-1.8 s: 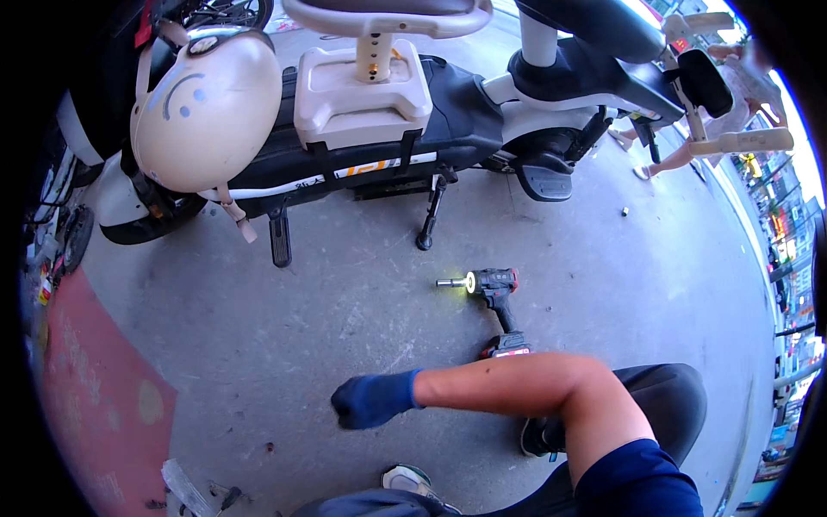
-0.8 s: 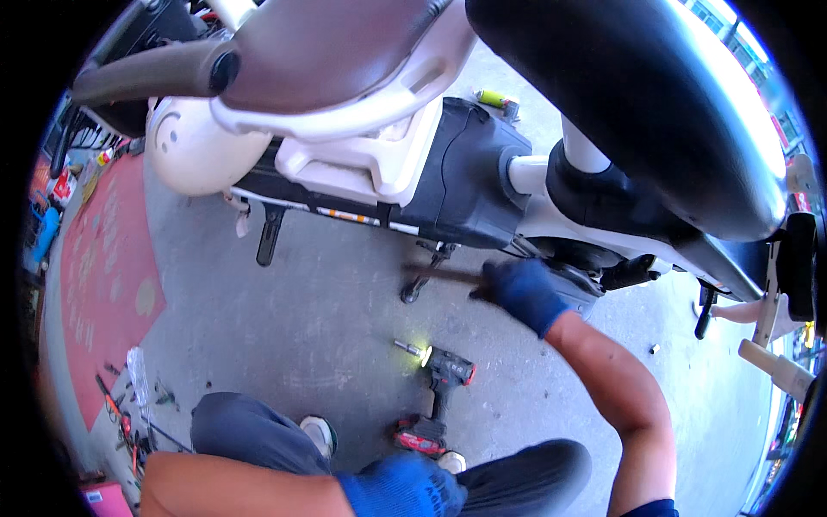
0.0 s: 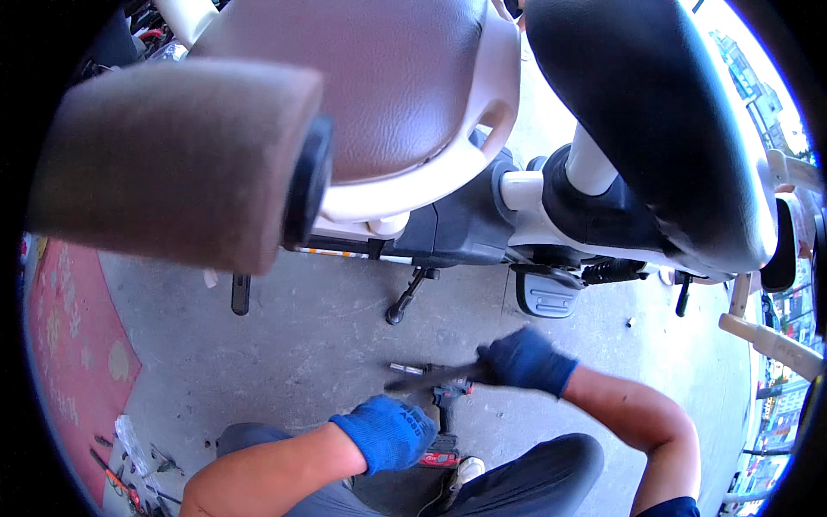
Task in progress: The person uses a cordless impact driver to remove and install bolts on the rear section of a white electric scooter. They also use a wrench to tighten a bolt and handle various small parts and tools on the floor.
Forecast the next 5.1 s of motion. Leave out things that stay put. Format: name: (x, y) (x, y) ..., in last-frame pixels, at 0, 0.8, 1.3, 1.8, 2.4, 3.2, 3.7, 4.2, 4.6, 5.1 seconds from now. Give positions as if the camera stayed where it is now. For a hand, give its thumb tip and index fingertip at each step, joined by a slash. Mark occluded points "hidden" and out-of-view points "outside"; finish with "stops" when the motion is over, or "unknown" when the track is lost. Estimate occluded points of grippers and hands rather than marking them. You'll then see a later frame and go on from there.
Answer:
black and red cordless impact driver: (445, 414) (445, 414) (445, 414) (445, 414) (445, 414) (445, 414) (445, 414) (445, 414) (434, 403) (521, 488)
flat steel pry bar: (442, 376) (434, 397) (445, 351) (452, 325) (412, 376) (420, 394) (453, 377) (349, 444) (356, 384) hidden
black pedal crank arm: (426, 273) (426, 273) (426, 273) (426, 273) (429, 275) (432, 281) (341, 373) (308, 467) stops
long chrome socket: (404, 368) (404, 368) (404, 368) (404, 368) (404, 368) (404, 368) (404, 368) (404, 368) (390, 365) (480, 438)
left hand: (424, 449)/(415, 445) (439, 452)/(433, 445) (429, 387)/(418, 385) (407, 274)/(393, 273) (437, 264)/(446, 270) (426, 270)/(439, 280) (347, 351)/(333, 353) (326, 428)/(328, 422) (359, 401)/(345, 384) outside
right hand: (480, 372)/(488, 359) (456, 360)/(457, 353) (477, 358)/(491, 350) (482, 335)/(497, 323) (465, 383)/(474, 370) (464, 378)/(469, 363) (471, 406)/(476, 402) (364, 457)/(361, 451) (410, 421)/(406, 412) (504, 493)/(494, 479)

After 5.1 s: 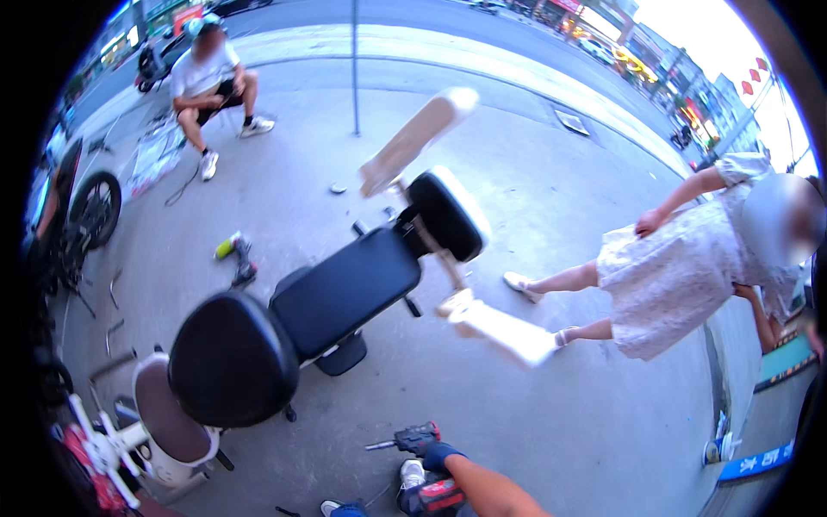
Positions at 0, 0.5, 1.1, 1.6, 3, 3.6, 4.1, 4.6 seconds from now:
black and red cordless impact driver: (426, 460) (572, 423) (588, 220) (410, 109) (241, 287) (234, 285) stops
flat steel pry bar: hidden hidden hidden hidden (261, 298) (247, 335) (242, 338) (240, 337)
long chrome socket: (379, 446) (527, 395) (425, 209) (358, 104) (236, 331) (231, 330) stops
left hand: outside (326, 488)/(323, 483) (529, 441)/(524, 442) (553, 310)/(551, 315) (259, 280)/(264, 287) (248, 319)/(250, 334) (242, 318)/(245, 341) (241, 317)/(240, 342)
right hand: (425, 466)/(418, 460) (561, 430)/(557, 423) (564, 239)/(560, 239) (409, 118)/(410, 116) (241, 300)/(245, 305) (236, 296)/(237, 301) stops

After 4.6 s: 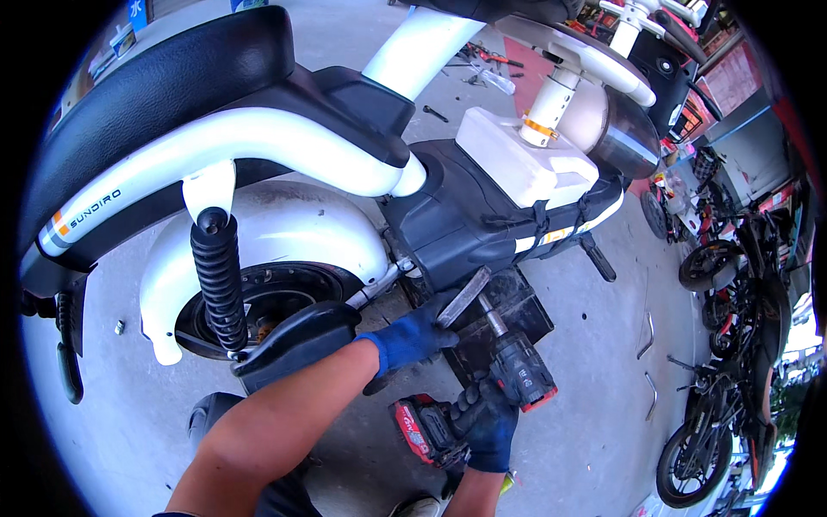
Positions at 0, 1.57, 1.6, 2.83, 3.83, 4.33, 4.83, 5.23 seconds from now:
black and red cordless impact driver: (485, 401) (472, 395) (471, 396) (510, 432) stops
flat steel pry bar: (460, 302) (410, 323) (409, 322) (378, 333) (444, 310) (443, 337) (448, 353) (456, 330)
black pedal crank arm: (454, 300) (454, 300) (454, 300) (454, 300) (448, 284) (442, 281) (428, 277) (420, 271)
long chrome socket: (491, 314) (487, 312) (488, 312) (546, 391) stops
left hand: (458, 341)/(460, 297) (458, 278)/(459, 282) (456, 280)/(456, 284) (431, 313)/(427, 304) (454, 279)/(436, 279) (454, 275)/(419, 271) (443, 274)/(417, 272) (439, 275)/(421, 270)
right hand: (485, 384)/(480, 376) (477, 383)/(472, 378) (476, 383)/(472, 376) (469, 374)/(461, 371) (408, 334)/(400, 328) (393, 314)/(395, 304) (419, 335)/(410, 320) (412, 319)/(403, 312)

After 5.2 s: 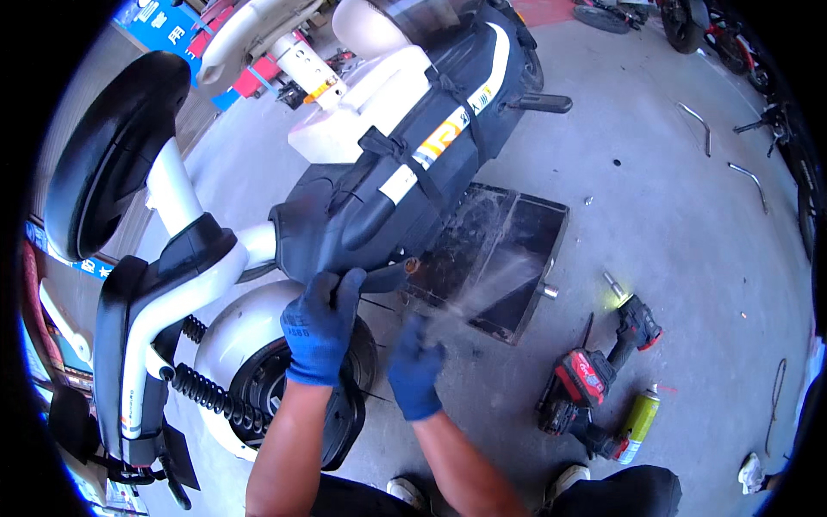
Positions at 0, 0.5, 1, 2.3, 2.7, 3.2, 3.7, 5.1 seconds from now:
black and red cordless impact driver: (618, 352) (618, 352) (618, 352) (618, 352) (618, 352) (612, 343) (690, 377) (569, 357)
flat steel pry bar: (472, 295) (400, 262) (445, 296) (643, 292) (627, 292) (541, 354) stops
black pedal crank arm: (382, 278) (375, 276) (582, 324) (582, 324) (582, 324) (582, 324) (582, 324) hidden
long chrome socket: (612, 283) (612, 283) (612, 283) (612, 283) (607, 283) (601, 282) hidden (532, 442)
left hand: (355, 282)/(339, 291) (349, 281)/(320, 282) (349, 286)/(326, 280) (433, 272)/(419, 252) (482, 353)/(489, 342) (510, 378)/(508, 358) (532, 372)/(530, 346) (488, 430)/(493, 412)
right hand: (392, 326)/(388, 325) (383, 322)/(377, 323) (394, 322)/(389, 320) (625, 302)/(624, 307) (593, 318)/(595, 311) (626, 329)/(634, 328) (670, 366)/(684, 356) (573, 336)/(568, 330)

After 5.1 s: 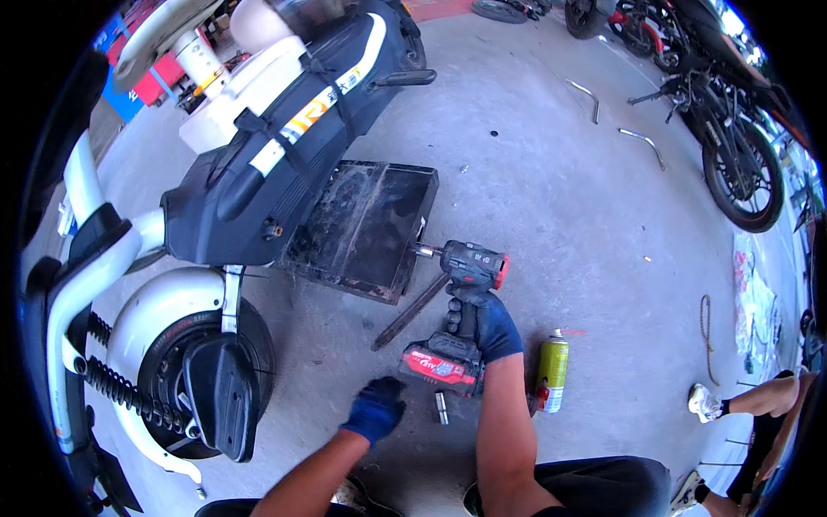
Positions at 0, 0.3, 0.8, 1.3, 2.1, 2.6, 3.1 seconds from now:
black and red cordless impact driver: (463, 314) (447, 323) (436, 323) (450, 321) (475, 330) (475, 449) (596, 369)
black metal lift jack: (364, 229) (364, 229) (364, 229) (364, 229) (364, 229) (399, 280) (529, 170)
left hand: (401, 403)/(402, 385) (355, 404)/(351, 384) (359, 379)/(353, 353) (224, 282)/(200, 222) (260, 303)/(252, 264) (377, 328)/(397, 324) (433, 113)/(464, 158)
right hand: (463, 292)/(457, 288) (458, 296)/(453, 292) (452, 291)/(448, 291) (451, 292)/(446, 291) (470, 298)/(460, 299) (497, 394)/(478, 396) unknown

